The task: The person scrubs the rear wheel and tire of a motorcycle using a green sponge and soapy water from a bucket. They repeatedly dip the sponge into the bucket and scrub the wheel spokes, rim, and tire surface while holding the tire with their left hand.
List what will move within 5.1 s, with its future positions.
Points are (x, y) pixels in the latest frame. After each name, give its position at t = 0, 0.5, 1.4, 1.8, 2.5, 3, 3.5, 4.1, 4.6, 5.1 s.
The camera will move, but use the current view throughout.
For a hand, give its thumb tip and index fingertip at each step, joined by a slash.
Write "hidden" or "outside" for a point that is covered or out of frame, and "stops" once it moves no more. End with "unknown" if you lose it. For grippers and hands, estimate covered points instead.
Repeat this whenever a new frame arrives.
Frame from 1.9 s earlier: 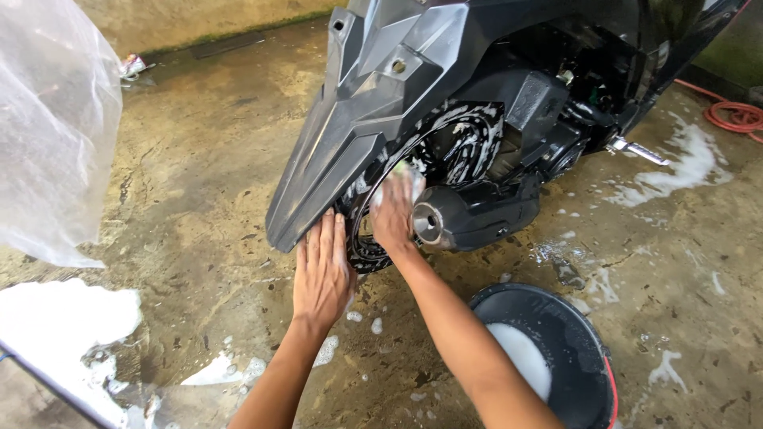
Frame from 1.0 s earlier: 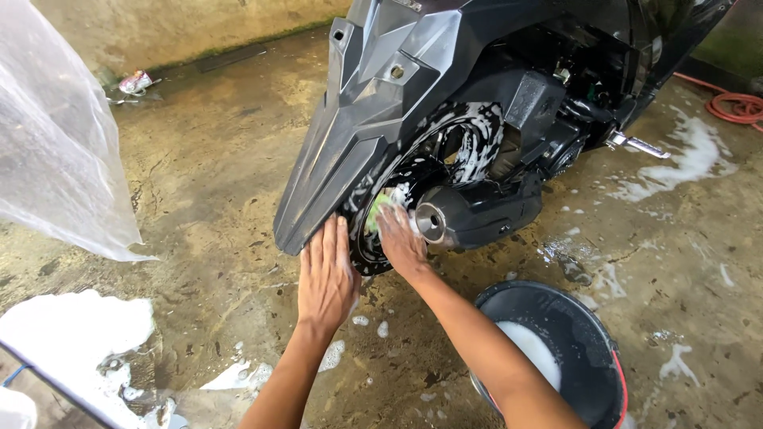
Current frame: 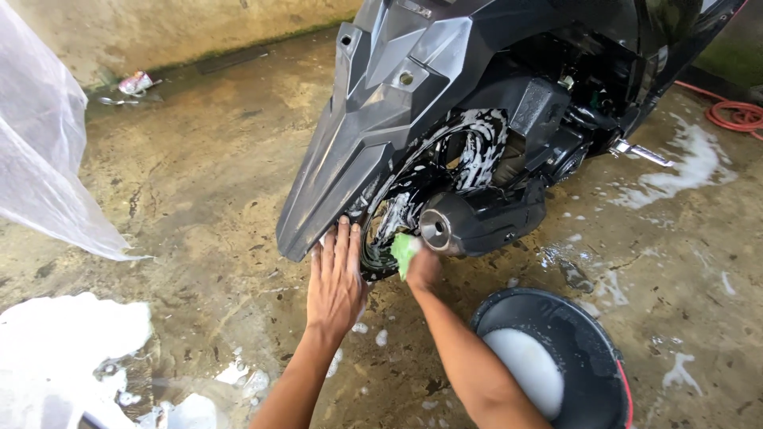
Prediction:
green sponge: (404, 251) (406, 269) (409, 182) (391, 208) (404, 194) (428, 167) (420, 175) (393, 197) (392, 202) (397, 220)
left hand: (367, 281)/(353, 226) (372, 282)/(355, 227) (363, 281)/(358, 227) (359, 282)/(357, 228) (356, 281)/(355, 228) (357, 282)/(358, 227) (358, 288)/(356, 233) (368, 285)/(364, 234) (368, 275)/(360, 222) (352, 281)/(349, 231)
right hand: (415, 256)/(412, 256) (405, 270)/(413, 258) (406, 182)/(423, 157) (397, 192)/(406, 171) (390, 225)/(396, 197) (408, 184)/(424, 159) (400, 200)/(417, 168) (372, 228)/(379, 211) (392, 226)/(382, 204) (396, 236)/(395, 218)

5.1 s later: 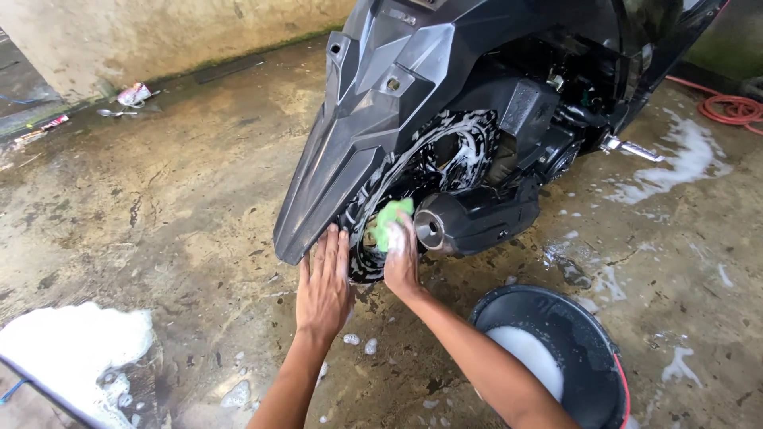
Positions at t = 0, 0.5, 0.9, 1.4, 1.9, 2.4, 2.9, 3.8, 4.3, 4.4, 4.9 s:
green sponge: (391, 222) (419, 165) (383, 209) (389, 194) (406, 179) (383, 217) (398, 207) (414, 275) (545, 343) (550, 351) (550, 351)
left hand: (346, 284)/(342, 234) (343, 277)/(336, 230) (349, 273)/(340, 226) (356, 271)/(352, 223) (359, 272)/(358, 227) (358, 272)/(354, 225) (356, 268)/(354, 224) (384, 296)/(395, 264) (474, 374)/(480, 320) (481, 387)/(492, 330) (495, 394)/(508, 351)
right hand: (390, 238)/(389, 219) (392, 181)/(406, 165) (369, 227)/(374, 211) (372, 238)/(375, 210) (378, 206)/(385, 194) (366, 243)/(367, 224) (388, 228)/(382, 199) (400, 253)/(396, 243) (515, 305)/(513, 299) (505, 312)/(508, 311) (494, 372)/(494, 358)

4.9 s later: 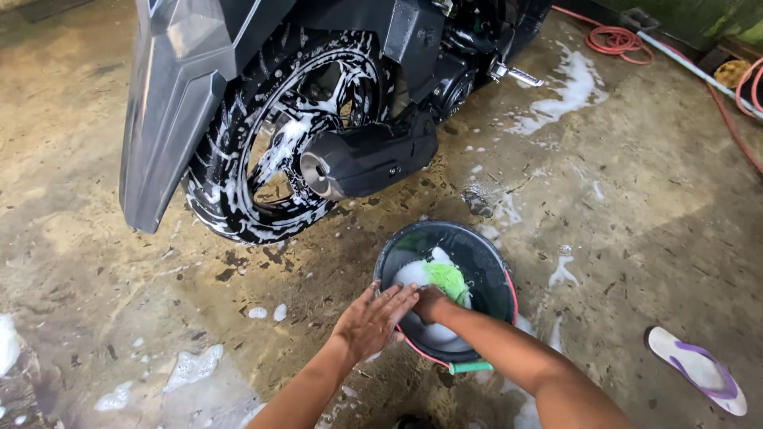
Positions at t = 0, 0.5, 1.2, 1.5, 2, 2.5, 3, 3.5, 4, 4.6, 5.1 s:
small brush with pale bristles: hidden (416, 259) (415, 241) (365, 236) (320, 208) (322, 205) (321, 200) (320, 206) (321, 212) (319, 202) (317, 204)
motorcycle rear wheel: (287, 136) (287, 136) (287, 136) (287, 136) (287, 136) (300, 143) stops
left hand: (406, 337)/(414, 295) (372, 315)/(380, 271) (373, 318)/(383, 272) (321, 279)/(339, 256) (261, 262)/(241, 205) (251, 268)/(231, 212) stops
right hand: (417, 316)/(416, 304) (424, 258)/(429, 253) (418, 224)/(433, 227) (382, 212)/(386, 217) (334, 203)/(339, 206) (331, 201)/(331, 193) (340, 212)/(335, 199) (330, 216)/(332, 211) (328, 221)/(331, 217) (334, 207)/(333, 212) (331, 208)/(331, 214)

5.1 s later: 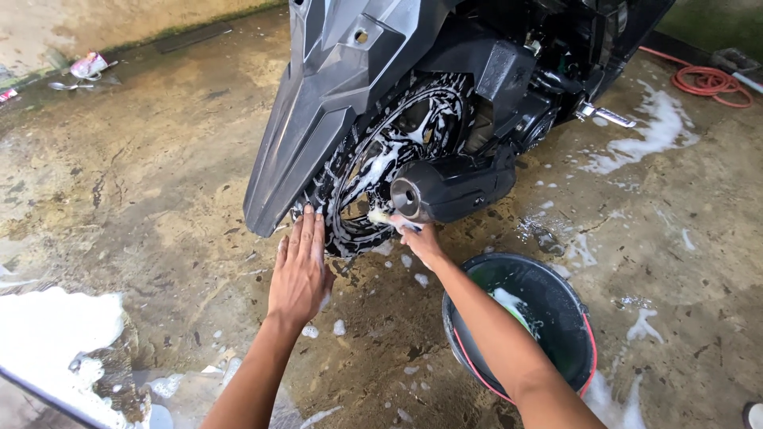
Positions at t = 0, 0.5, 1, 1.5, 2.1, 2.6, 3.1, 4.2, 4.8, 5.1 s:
right hand: (400, 224)/(398, 230) (395, 237)/(392, 231) (399, 239)/(399, 242) (393, 246)/(402, 243) (398, 234)/(404, 242) (393, 244)/(385, 227) (396, 243)/(391, 231) (399, 232)/(404, 220) stops

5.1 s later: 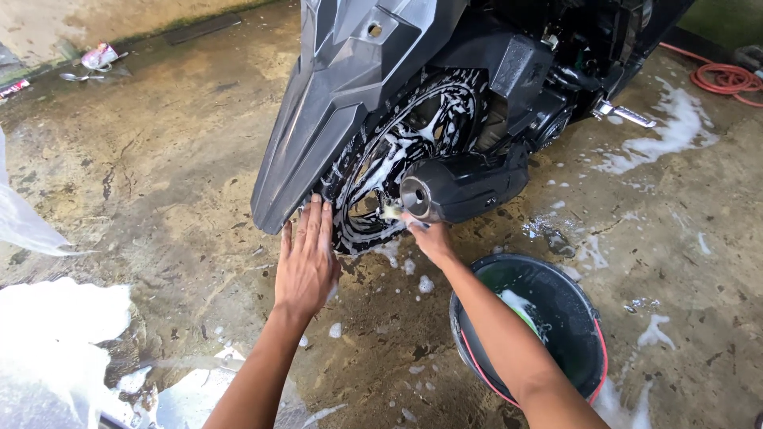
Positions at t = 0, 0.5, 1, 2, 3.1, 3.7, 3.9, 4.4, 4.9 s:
small brush with pale bristles: (398, 214) (401, 212) (404, 215) (394, 219) (385, 222) (384, 223) (384, 226) (383, 222) (377, 221)
left hand: (332, 259)/(325, 205) (328, 261)/(324, 204) (329, 263)/(325, 206) (332, 268)/(325, 211) (329, 261)/(320, 237) (325, 265)/(323, 210) stops
right hand: (410, 228)/(415, 216) (420, 223)/(424, 217) (415, 227)/(419, 216) (403, 229)/(407, 219) (403, 223)/(408, 232) (398, 227)/(397, 228) (404, 232)/(396, 222) (397, 227)/(396, 224) (394, 218)/(400, 220)

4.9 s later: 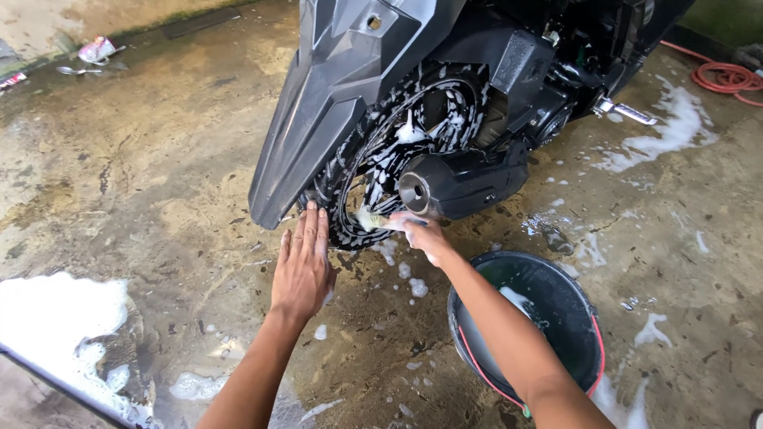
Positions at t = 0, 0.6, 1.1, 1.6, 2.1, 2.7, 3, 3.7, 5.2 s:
small brush with pale bristles: (377, 220) (371, 213) (383, 222) (375, 220) (395, 207) (384, 207) (388, 208) (390, 207) (394, 220)
right hand: (394, 218)/(400, 220) (383, 213)/(379, 213) (404, 217)/(404, 225) (388, 223)/(393, 220) (400, 226)/(408, 232) (385, 234)/(391, 230) (392, 233)/(385, 220) (397, 233)/(388, 218) (412, 227)/(406, 221)

